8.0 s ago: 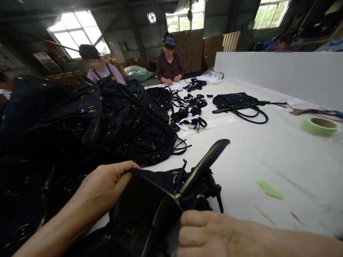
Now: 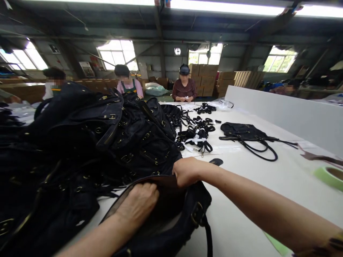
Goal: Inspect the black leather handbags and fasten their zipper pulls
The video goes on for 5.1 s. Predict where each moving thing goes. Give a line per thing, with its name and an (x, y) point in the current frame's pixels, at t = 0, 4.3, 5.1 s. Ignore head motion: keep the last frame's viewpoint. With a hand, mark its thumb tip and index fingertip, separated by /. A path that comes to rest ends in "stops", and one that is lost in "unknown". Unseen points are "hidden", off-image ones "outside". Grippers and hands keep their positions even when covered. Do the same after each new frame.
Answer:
black leather handbag with brass zipper: (161, 218) outside outside
left hand: (149, 195)/(155, 200) outside (167, 239)/(163, 252)

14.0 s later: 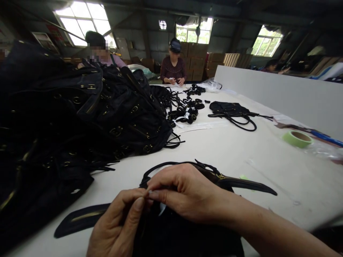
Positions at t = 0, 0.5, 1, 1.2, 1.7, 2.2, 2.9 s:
black leather handbag with brass zipper: (180, 227) (178, 240) (171, 243) (171, 233) (164, 209) (166, 201) (168, 203)
right hand: (152, 196)/(147, 204) (152, 209)/(148, 214) (148, 193)/(152, 195) (152, 187)/(150, 190) (162, 196)/(149, 197) (170, 188)/(166, 194) (174, 196)/(172, 201)

